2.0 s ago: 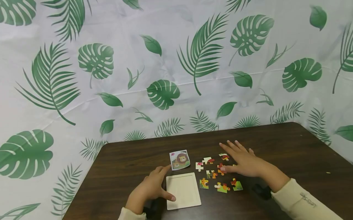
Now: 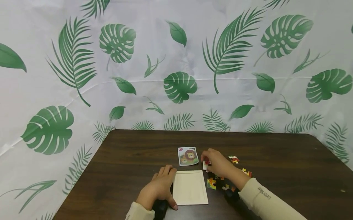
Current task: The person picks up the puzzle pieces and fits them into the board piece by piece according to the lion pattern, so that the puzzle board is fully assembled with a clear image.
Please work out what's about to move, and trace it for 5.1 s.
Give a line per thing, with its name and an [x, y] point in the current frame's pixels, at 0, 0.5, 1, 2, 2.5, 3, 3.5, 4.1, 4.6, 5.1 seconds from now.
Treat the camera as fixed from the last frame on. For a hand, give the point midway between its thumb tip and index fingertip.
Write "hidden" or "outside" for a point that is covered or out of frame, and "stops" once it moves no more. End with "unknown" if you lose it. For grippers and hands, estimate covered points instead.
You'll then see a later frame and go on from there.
white puzzle piece with pink flower: [206, 166] [190, 170] [181, 177] stops
right hand: [206, 165] [191, 165] [182, 172] [182, 175] [182, 180] [182, 176] [184, 175] [188, 175] [187, 177] [203, 159]

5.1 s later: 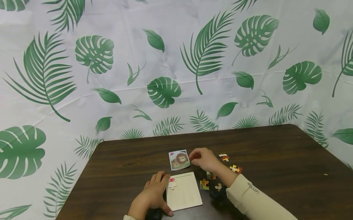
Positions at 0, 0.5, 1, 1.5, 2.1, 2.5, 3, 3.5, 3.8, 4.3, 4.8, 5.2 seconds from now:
white puzzle piece with red-brown mane: [208, 161] [208, 161] [208, 161] [209, 160] [204, 161] [189, 168] [179, 177] stops
right hand: [192, 160] [206, 157] [208, 160] [209, 161] [205, 160] [191, 167] [183, 174] [183, 176] stops

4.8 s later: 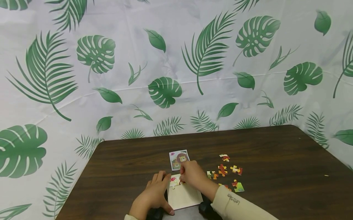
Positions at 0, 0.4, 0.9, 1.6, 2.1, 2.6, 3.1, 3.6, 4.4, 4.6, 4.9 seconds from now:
right hand: [183, 177] [183, 177] [182, 177] [206, 153] [222, 152] [226, 157] stops

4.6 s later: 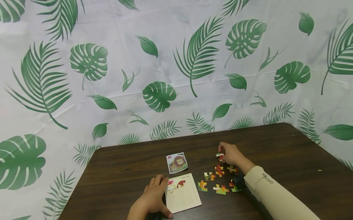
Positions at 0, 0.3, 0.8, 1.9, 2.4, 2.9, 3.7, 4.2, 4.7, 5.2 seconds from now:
white and red corner puzzle piece with green leaf: [221, 156] [220, 157] [220, 158] [210, 161] [203, 164] [196, 167] [190, 174] [189, 179] [188, 181] [186, 181]
right hand: [223, 156] [224, 156] [223, 155] [212, 158] [206, 161] [198, 166] [192, 173] [190, 177] [189, 179] [188, 180]

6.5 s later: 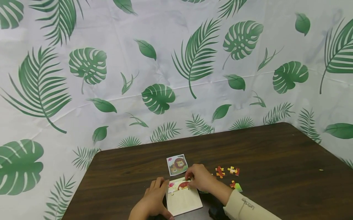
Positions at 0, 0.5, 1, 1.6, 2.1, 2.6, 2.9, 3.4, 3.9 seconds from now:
right hand: [188, 183] [187, 187] [186, 185] [187, 179] [197, 172] [205, 177] [209, 178] stops

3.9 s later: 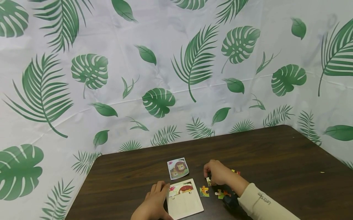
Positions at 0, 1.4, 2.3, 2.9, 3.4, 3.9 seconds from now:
green, white and orange edge puzzle piece: [211, 181] [206, 176] [193, 181] [183, 191] [177, 197] [175, 200]
right hand: [212, 181] [206, 175] [194, 179] [182, 186] [178, 192] [178, 197]

